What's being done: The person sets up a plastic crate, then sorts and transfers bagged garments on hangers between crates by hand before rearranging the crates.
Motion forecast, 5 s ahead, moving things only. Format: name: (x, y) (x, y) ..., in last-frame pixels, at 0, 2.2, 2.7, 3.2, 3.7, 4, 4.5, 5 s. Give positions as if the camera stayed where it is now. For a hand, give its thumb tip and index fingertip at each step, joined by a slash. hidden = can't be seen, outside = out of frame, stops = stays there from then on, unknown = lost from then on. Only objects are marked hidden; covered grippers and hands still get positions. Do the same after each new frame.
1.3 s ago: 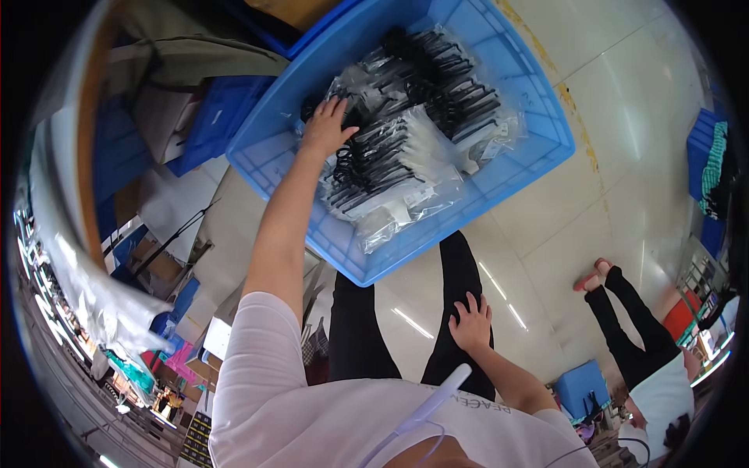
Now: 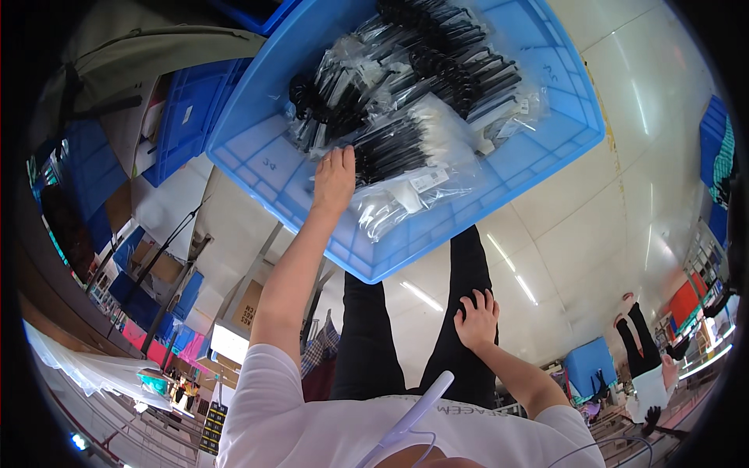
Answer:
thick bundle of bagged garments on hangers: (468, 99) (468, 99) (468, 99) (489, 0) (485, 14) (484, 24) (479, 78) (483, 92)
bagged garment on black hanger: hidden (166, 137) (163, 115) stops
left hand: (343, 168)/(347, 145) (92, 166)/(95, 163) (407, 125)/(414, 104) (422, 24)/(416, 18) (449, 57)/(447, 55) (451, 62)/(448, 61) (433, 44)/(440, 11) (433, 45)/(436, 19)
right hand: (461, 313)/(464, 300) (476, 159)/(474, 159) (477, 71)/(478, 59) (459, 51)/(464, 30) (463, 66)/(451, 48) (463, 74)/(454, 58) (474, 95)/(472, 83) (480, 111)/(478, 98)

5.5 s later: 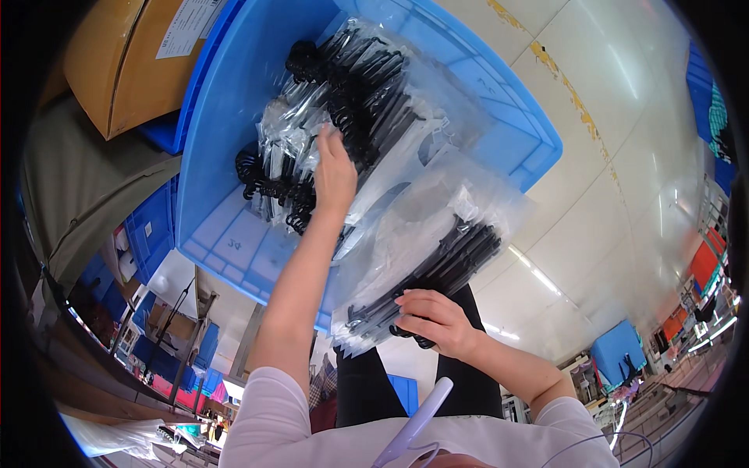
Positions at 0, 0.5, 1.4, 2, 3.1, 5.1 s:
thick bundle of bagged garments on hangers: (421, 263) (422, 289) (420, 356) (301, 462) outside outside
left hand: (345, 161)/(339, 126) (371, 172)/(375, 159) (378, 321)/(366, 292) (335, 459)/(318, 445) outside outside
right hand: (409, 331)/(399, 319) (412, 367)/(406, 354) (411, 387)/(403, 378) (346, 448)/(333, 451) outside outside

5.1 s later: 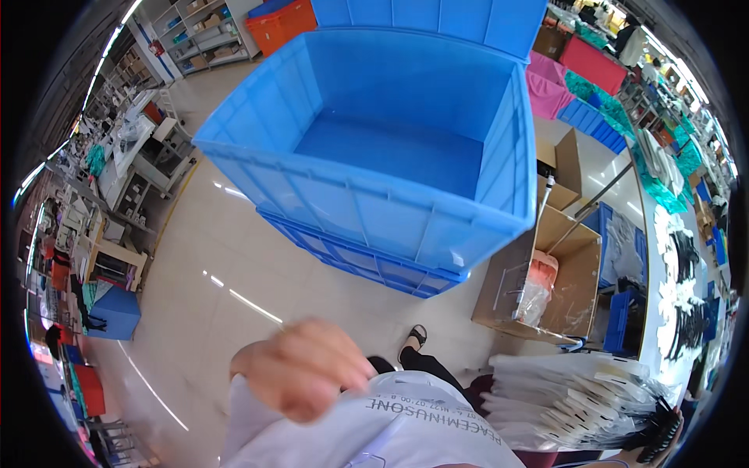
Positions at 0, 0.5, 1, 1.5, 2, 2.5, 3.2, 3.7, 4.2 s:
light blue plastic crate: (380, 152) (380, 152) (400, 135) (413, 141) (280, 108) (135, 224) (218, 392) (214, 379) (211, 370)
thick bundle of bagged garments on hangers: (573, 404) (596, 320) (563, 362) (585, 375) (557, 375) (407, 367) (278, 328) (210, 317) (175, 273)
left hand: (336, 397)/(321, 393) (320, 110)/(327, 94) (538, 121)/(512, 102) (437, 30)/(451, 29) outside (41, 246)/(36, 217) (169, 398)/(161, 394) (184, 401)/(182, 405) (223, 394)/(225, 398)

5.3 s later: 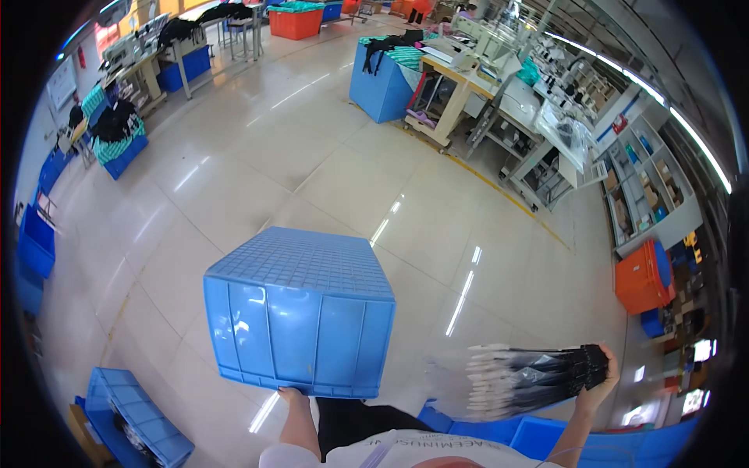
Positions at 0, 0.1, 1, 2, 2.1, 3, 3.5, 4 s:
light blue plastic crate: (301, 310) (302, 312) (273, 300) (300, 305) (292, 316) (222, 305) (194, 289) (162, 280)
thick bundle of bagged garments on hangers: (521, 380) (512, 377) (456, 366) (416, 369) (406, 372) (421, 388) (416, 365) (344, 352)
left hand: (280, 374)/(282, 371) (290, 376)/(293, 373) (238, 371)/(245, 365) (242, 350)/(251, 349) (236, 368)/(244, 363) (177, 343)/(184, 337) (181, 300)/(185, 306) (142, 291)/(145, 296)
right hand: (590, 361)/(599, 345) (590, 352)/(596, 336) (519, 336)/(517, 327) (470, 329)/(468, 316) (465, 326)/(463, 313) (487, 344)/(481, 327) (486, 325)/(477, 305) (381, 293)/(380, 274)

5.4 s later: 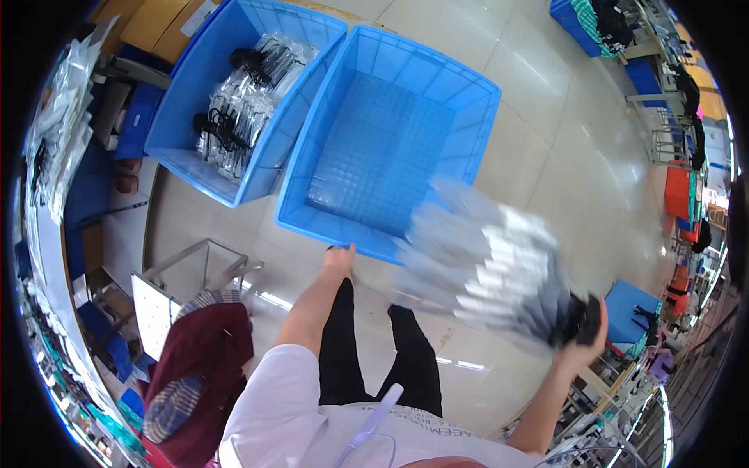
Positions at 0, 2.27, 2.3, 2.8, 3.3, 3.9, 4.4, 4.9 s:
light blue plastic crate: (389, 143) (363, 156) (363, 156) (382, 143) stops
thick bundle of bagged garments on hangers: (491, 269) (374, 126) (377, 127) (373, 115) stops
bundle of bagged white garments on hangers: (240, 146) (240, 146) (240, 146) (240, 146) (240, 146) (236, 124) (211, 76) (342, 116)
left hand: (343, 258)/(346, 248) (285, 163)/(278, 159) (285, 163)/(279, 159) (294, 161)/(288, 147) (220, 138)/(200, 121) (219, 152)/(215, 132) (199, 129)/(202, 101) (328, 145)/(356, 120)
right hand: (585, 313)/(595, 297) (371, 152)/(369, 131) (374, 152)/(373, 130) (361, 139)/(364, 123) (313, 157)/(318, 137) (303, 191)/(302, 174) (202, 115)/(197, 89) (344, 141)/(350, 135)

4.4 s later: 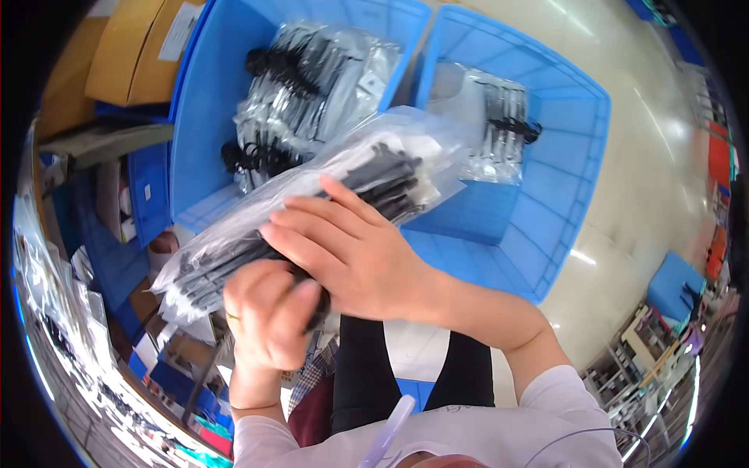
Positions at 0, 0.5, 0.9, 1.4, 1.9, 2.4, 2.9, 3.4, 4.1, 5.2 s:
bundle of bagged white garments on hangers: (310, 211) (542, 235) (481, 195) (471, 188) (466, 188) (456, 191) (456, 187) stops
bundle of bagged garments on black hangers: (339, 82) (339, 82) (339, 82) (339, 82) (339, 82) (339, 82) (339, 82) (339, 82) (323, 105) (304, 90)
left hand: (318, 296)/(322, 281) (536, 302)/(576, 275) (412, 326)/(427, 299) (416, 312)/(425, 293) (338, 272)/(344, 262) (435, 277)/(441, 263) (453, 227)/(446, 210) (304, 211)/(295, 202) (305, 114)/(274, 89) (309, 133)/(297, 89)
right hand: (312, 269)/(280, 230) (537, 268)/(545, 260) (528, 227)/(538, 218) (471, 206)/(488, 206) (478, 216)/(496, 213) (479, 212)/(491, 203) (478, 218)/(492, 213) (464, 214)/(482, 200) (360, 89)/(363, 75) (346, 134)/(344, 79)

